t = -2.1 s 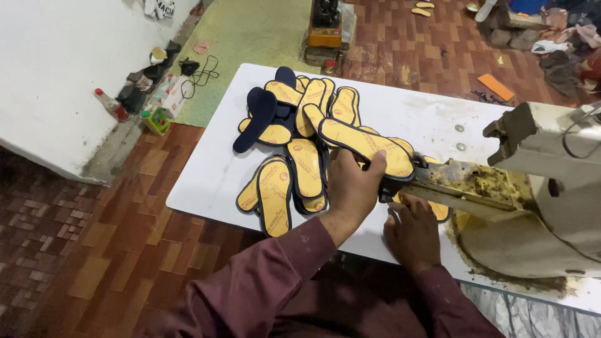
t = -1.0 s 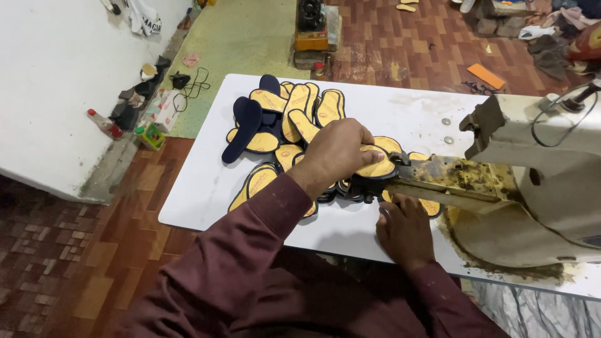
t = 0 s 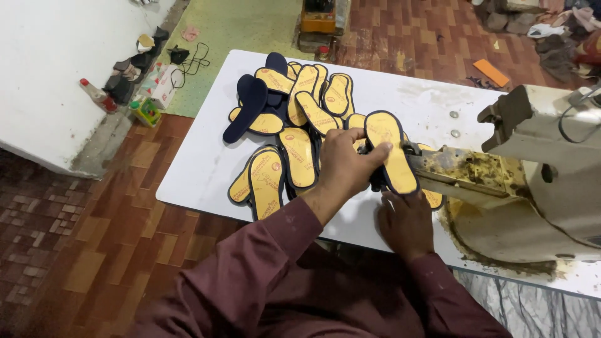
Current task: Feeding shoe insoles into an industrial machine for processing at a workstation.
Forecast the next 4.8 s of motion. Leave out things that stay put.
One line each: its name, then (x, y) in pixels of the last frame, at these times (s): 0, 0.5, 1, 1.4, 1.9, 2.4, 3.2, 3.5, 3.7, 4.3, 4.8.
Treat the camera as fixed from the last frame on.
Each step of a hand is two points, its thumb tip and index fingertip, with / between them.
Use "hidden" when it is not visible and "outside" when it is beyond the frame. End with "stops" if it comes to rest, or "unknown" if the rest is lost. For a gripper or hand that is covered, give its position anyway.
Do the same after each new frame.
yellow insole with navy edging: (392, 153) (301, 91) (295, 91) stops
yellow insole with navy edging: (267, 185) (267, 185) (255, 188) (233, 169) (351, 223) (369, 235) (439, 156) (427, 141) (416, 135) (401, 111) (382, 118)
left hand: (388, 147)/(367, 136) (303, 74)/(277, 80) (274, 190)/(240, 153) (270, 167)/(228, 145) (350, 211)/(354, 192) (366, 224)/(364, 200) (394, 151)/(371, 134) (392, 147)/(366, 132) (389, 144)/(368, 137) (381, 125)/(358, 134) (378, 136)/(355, 150)
right hand: (388, 207)/(385, 200) (391, 203)/(392, 194) (387, 205)/(387, 196) (383, 216)/(379, 205) (365, 223)/(356, 217) (377, 226)/(361, 233) (376, 203)/(383, 196) (379, 203)/(384, 200) (376, 204)/(379, 201) (380, 204)/(382, 188) (380, 203)/(382, 188)

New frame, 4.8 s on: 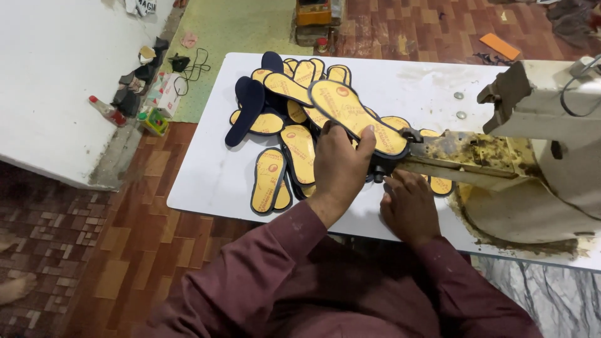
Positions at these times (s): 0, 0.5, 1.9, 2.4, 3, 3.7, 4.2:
yellow insole with navy edging: (358, 117) (362, 129) (392, 166) (381, 132) (350, 130) (370, 138) (371, 166)
left hand: (374, 128)/(353, 144) (374, 133)/(310, 82) (390, 173)/(369, 154) (377, 130)/(367, 127) (371, 131)/(351, 137) (388, 134)/(386, 123) (387, 140)/(369, 127)

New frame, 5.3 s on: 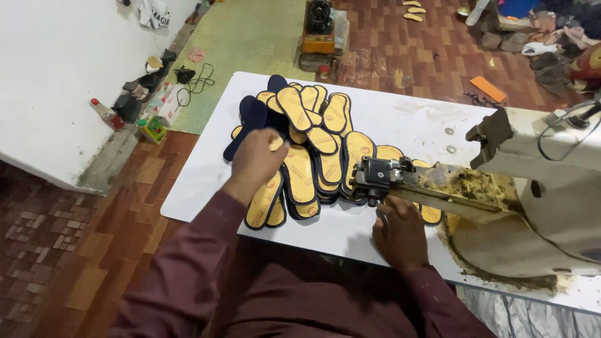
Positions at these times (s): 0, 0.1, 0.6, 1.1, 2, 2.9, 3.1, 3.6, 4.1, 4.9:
yellow insole with navy edging: (264, 199) (265, 196) (264, 197) (282, 253) (343, 222) (343, 224) (342, 226) (366, 242) (382, 244) (406, 170)
left hand: (290, 146)/(278, 141) (273, 184)/(253, 167) (274, 196)/(256, 177) (300, 268)/(299, 238) (339, 216)/(347, 200) (341, 224)/(348, 200) (342, 224)/(350, 202) (363, 235)/(369, 213) (373, 249)/(361, 235) (388, 170)/(376, 152)
right hand: (379, 220)/(380, 206) (377, 221)/(379, 209) (368, 237)/(361, 231) (307, 261)/(316, 217) (381, 237)/(371, 239) (375, 245)/(376, 253) (377, 245)/(379, 254) (393, 226)/(362, 219) (384, 236)/(385, 258) (377, 219)/(383, 227)

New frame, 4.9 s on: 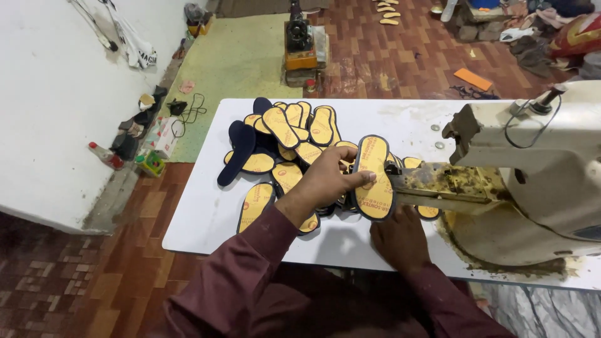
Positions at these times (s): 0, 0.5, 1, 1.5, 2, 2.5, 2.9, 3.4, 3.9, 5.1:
yellow insole with navy edging: (374, 177) (368, 162) (343, 160) (347, 173) (355, 178) (365, 199) (373, 180) (365, 155) (350, 165) (353, 149)
left hand: (372, 175)/(360, 159) (363, 160)/(354, 165) (352, 168)/(338, 182) (351, 165)/(331, 128) (366, 169)/(367, 164) (368, 181)/(353, 170) (372, 178)/(346, 161) (368, 157)/(355, 158) (358, 169)/(345, 180) (367, 166)/(348, 161)
right hand: (374, 224)/(381, 231) (375, 221)/(375, 211) (377, 221)/(376, 215) (376, 223)/(375, 215) (377, 221)/(373, 215) (379, 229)/(380, 220) (377, 225)/(379, 219) (376, 221)/(375, 216) stops

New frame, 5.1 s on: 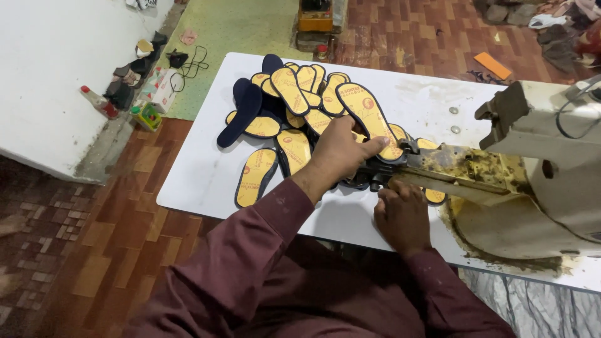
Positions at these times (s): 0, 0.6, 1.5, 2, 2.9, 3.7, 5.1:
yellow insole with navy edging: (370, 121) (366, 134) (370, 150) (386, 179) (324, 119) (308, 98) (308, 98)
yellow insole with navy edging: (255, 177) (255, 177) (255, 177) (255, 177) (255, 177) (257, 174) (382, 216)
left hand: (384, 141)/(362, 134) (385, 145)/(335, 85) (387, 146)/(381, 153) (379, 165)/(365, 163) (308, 88)/(347, 106) (268, 171)/(243, 147) (367, 236)/(371, 201)
right hand: (380, 200)/(379, 194) (383, 203)/(381, 194) (381, 200)/(381, 194) (380, 212)/(395, 187) (383, 199)/(381, 193) (381, 202)/(379, 198) (392, 220)/(392, 235)

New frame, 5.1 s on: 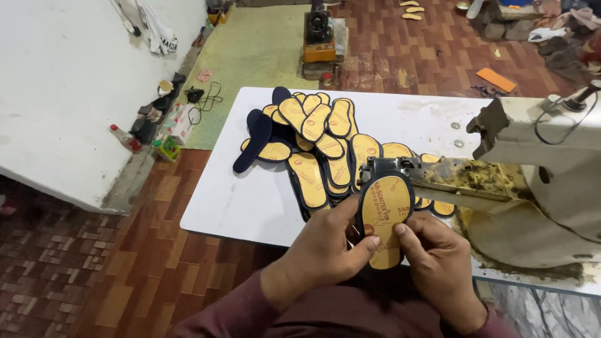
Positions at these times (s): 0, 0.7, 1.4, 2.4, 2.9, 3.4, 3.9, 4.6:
yellow insole with navy edging: (385, 218) (393, 167) (384, 145) (356, 150) (375, 165) (378, 167) (385, 190) (375, 150)
left hand: (375, 241)/(377, 209) (386, 163)/(375, 167) (387, 151)/(372, 152) (381, 158)/(366, 170) (390, 160)/(392, 157) (387, 161)/(379, 167) (387, 188)/(372, 182) (379, 153)/(365, 151)
right hand: (399, 227)/(401, 241) (387, 222)/(390, 211) (383, 218)/(388, 207) (386, 219)/(387, 211) stops

